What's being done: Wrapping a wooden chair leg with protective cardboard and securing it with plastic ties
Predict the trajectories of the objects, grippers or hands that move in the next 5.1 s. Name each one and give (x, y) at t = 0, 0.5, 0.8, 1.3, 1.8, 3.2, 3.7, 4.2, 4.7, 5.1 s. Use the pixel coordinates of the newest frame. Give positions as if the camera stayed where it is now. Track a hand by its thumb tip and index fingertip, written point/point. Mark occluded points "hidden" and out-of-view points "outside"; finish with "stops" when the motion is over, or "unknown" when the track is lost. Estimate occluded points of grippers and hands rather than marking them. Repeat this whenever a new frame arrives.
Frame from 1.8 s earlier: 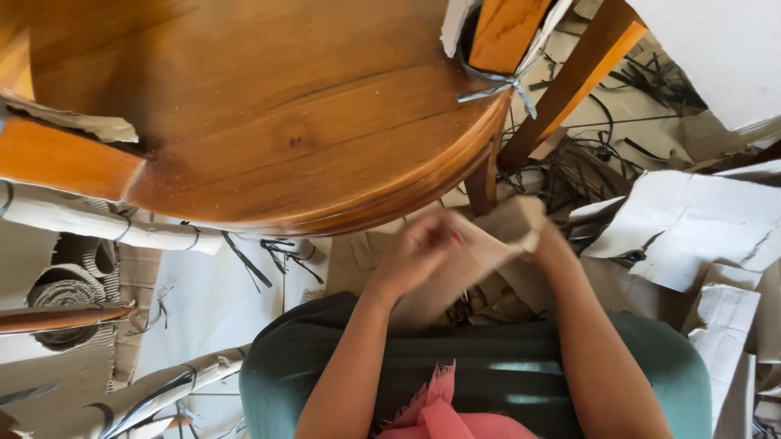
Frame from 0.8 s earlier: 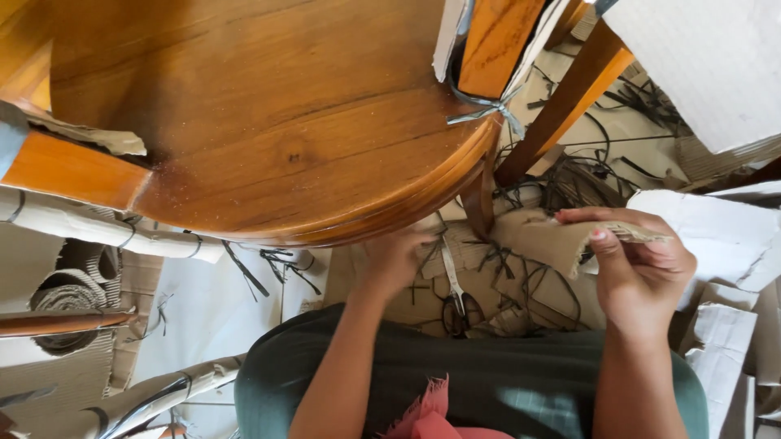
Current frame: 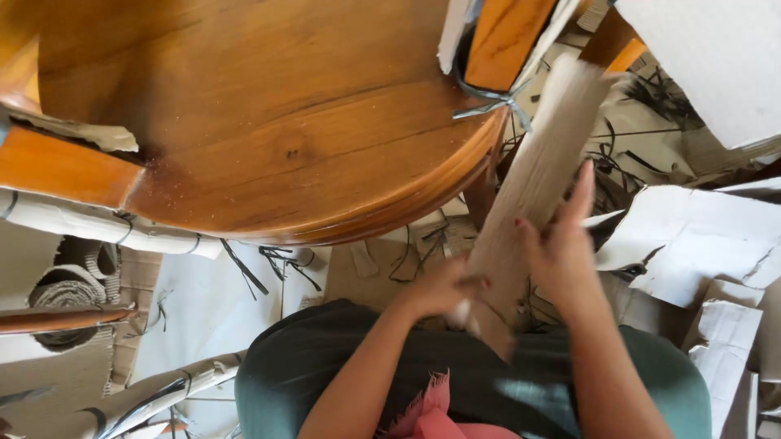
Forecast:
corrugated cardboard strip: (535, 195) (534, 194) (601, 199) (514, 181) (506, 213) (476, 196) (443, 226) (437, 231) (438, 245) (450, 248)
left hand: (490, 288)/(494, 264) (487, 292)/(508, 285) (483, 264)/(498, 236) (465, 249)/(458, 193) (471, 236)/(452, 191) (461, 220)/(454, 204) (424, 248)/(426, 250) (432, 261)/(424, 243) (430, 264)/(415, 260) (471, 274)/(434, 239)
right hand: (517, 224)/(588, 164) (588, 249)/(569, 168) (541, 224)/(554, 192) (485, 194)/(502, 146) (485, 211)/(494, 184) (447, 224)/(471, 176) (422, 251)/(445, 233) (428, 262)/(451, 227) (427, 286)/(452, 222) (466, 294)/(462, 238)

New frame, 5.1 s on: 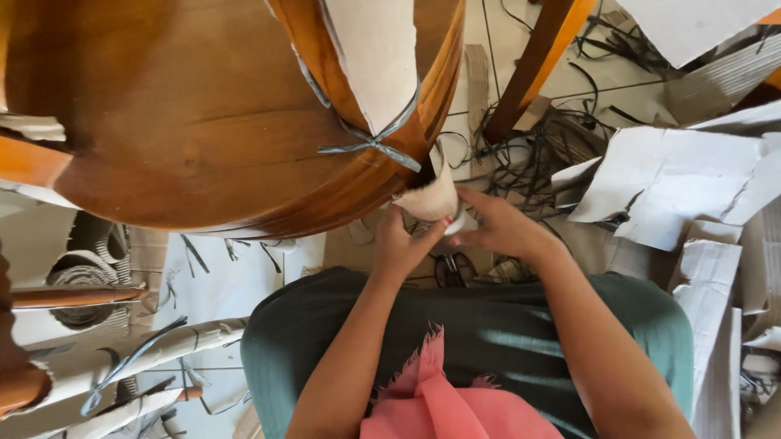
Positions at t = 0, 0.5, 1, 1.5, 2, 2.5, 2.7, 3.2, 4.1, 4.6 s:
corrugated cardboard strip: (433, 199) (427, 199) (423, 192) (428, 196) (431, 198) (439, 203) (431, 201) (428, 203) (413, 192) (412, 198)
grey plastic tie: hidden hidden (451, 198) (468, 181) (454, 189) hidden hidden hidden (448, 201) (446, 201)
left hand: (454, 221)/(418, 193) (448, 214)/(411, 191) (447, 211)/(400, 187) (445, 214)/(405, 181) (445, 212)/(416, 179) (420, 206)/(415, 176) (407, 196)/(402, 178) (401, 215)/(409, 226) (430, 212)/(431, 199) (431, 212)/(433, 192)
right hand: (450, 242)/(444, 190) (503, 246)/(508, 246) (464, 211)/(458, 209) (485, 183)/(475, 177) (468, 199)/(460, 197) (437, 207)/(460, 195) (420, 206)/(447, 181) (412, 204)/(449, 171) (451, 207)/(444, 205) (469, 203)/(463, 192)

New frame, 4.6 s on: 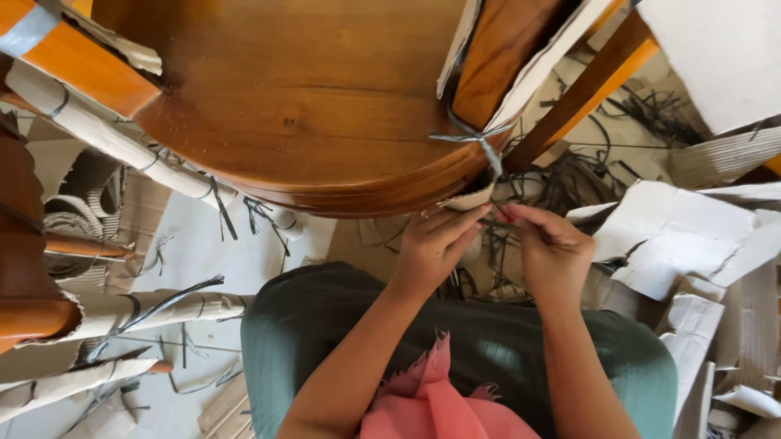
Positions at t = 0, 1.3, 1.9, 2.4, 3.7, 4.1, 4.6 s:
grey plastic tie: (497, 211) hidden hidden (496, 213) (486, 206) (483, 205) (471, 219)
left hand: (484, 218)/(496, 199) (487, 221)/(497, 208) (484, 225)/(493, 214) (482, 222)/(491, 211) (484, 233)/(476, 203) (465, 228)/(471, 218) (464, 229)/(462, 228)
right hand: (512, 218)/(510, 207) (444, 297)/(455, 286) (467, 240)/(493, 217) (481, 239)/(494, 198) (501, 213)/(485, 208) (479, 220)/(474, 217) (476, 229)/(472, 225)

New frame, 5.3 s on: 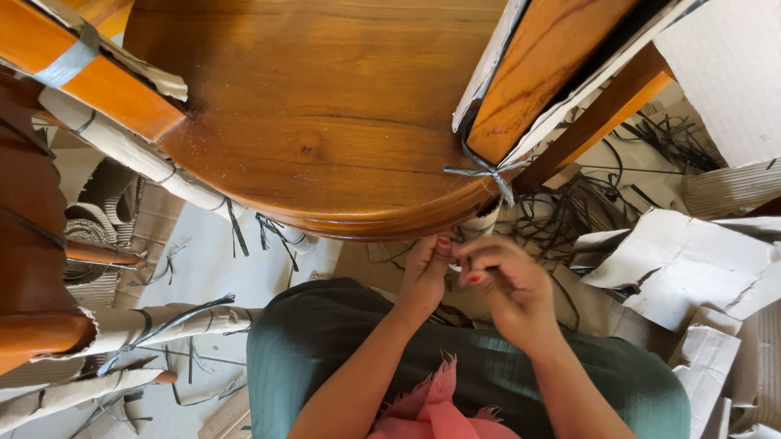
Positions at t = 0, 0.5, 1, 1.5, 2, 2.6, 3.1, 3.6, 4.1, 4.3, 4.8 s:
left hand: (445, 239)/(460, 257) (439, 238)/(427, 211) (475, 244)/(462, 239) (472, 236)/(476, 235) (462, 225)/(473, 215) (477, 231)/(485, 230) (472, 227)/(476, 222) (463, 220)/(456, 211) (476, 234)/(458, 201) (477, 233)/(459, 208) (474, 236)/(464, 226)
right hand: (462, 266)/(464, 280) (507, 244)/(499, 246) (484, 235)/(483, 236) (484, 240)/(490, 239) (499, 228)/(493, 237) (481, 246)/(463, 254) (499, 238)/(487, 232) (492, 236)/(476, 230) (491, 235)/(473, 229) (492, 236)/(474, 231) (484, 233)/(481, 236)

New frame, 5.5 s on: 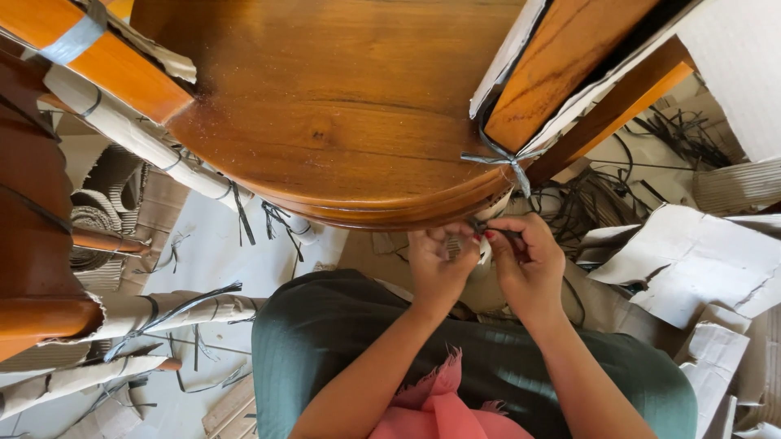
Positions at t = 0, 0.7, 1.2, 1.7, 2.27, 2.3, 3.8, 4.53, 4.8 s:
grey plastic tie: (481, 227) (479, 230) (478, 230) (478, 230) (486, 222) (485, 222) (492, 213) stops
dark plastic tie: hidden hidden hidden hidden hidden hidden (536, 256) (519, 237) (516, 223)
left hand: (475, 242)/(447, 205) (482, 248)/(480, 250) (475, 250)/(476, 252) (468, 240)/(469, 240) (456, 219)/(454, 211) (457, 219)/(453, 210) (508, 310)/(517, 306) (486, 314)/(480, 300) (421, 303)/(396, 283)
right hand: (492, 227)/(490, 225) (488, 230)/(493, 230) (490, 228)/(489, 230) (493, 226)/(496, 228) (514, 211)/(512, 219) (513, 210)/(512, 217) (524, 279)/(528, 275) (520, 239)/(517, 238) (515, 220)/(517, 231)

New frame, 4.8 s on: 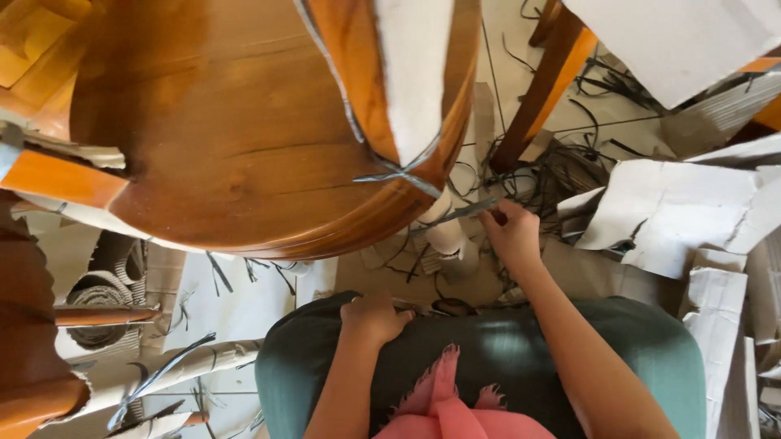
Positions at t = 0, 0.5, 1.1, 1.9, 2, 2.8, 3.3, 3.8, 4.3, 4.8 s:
dark plastic tie: (489, 215) (471, 224) (441, 256) (428, 254) (429, 254) (457, 253) (453, 257) (448, 255) (434, 255) (436, 250)
left hand: (410, 313)/(387, 299) (422, 237)/(414, 207) (407, 269)/(412, 274) (413, 285)/(417, 297) (402, 283)/(407, 291) (445, 260)/(456, 257) (444, 257)/(451, 246) (437, 258)/(451, 265) (425, 246)/(432, 245) (422, 242)/(403, 208)
right hand: (488, 212)/(492, 222) (478, 211)/(466, 207) (466, 250)/(460, 234) (436, 261)/(461, 224) (434, 262)/(461, 226) (473, 261)/(471, 258) (452, 290)/(450, 287) (454, 255)/(452, 251) (455, 262)/(447, 263) (455, 258)/(448, 265)

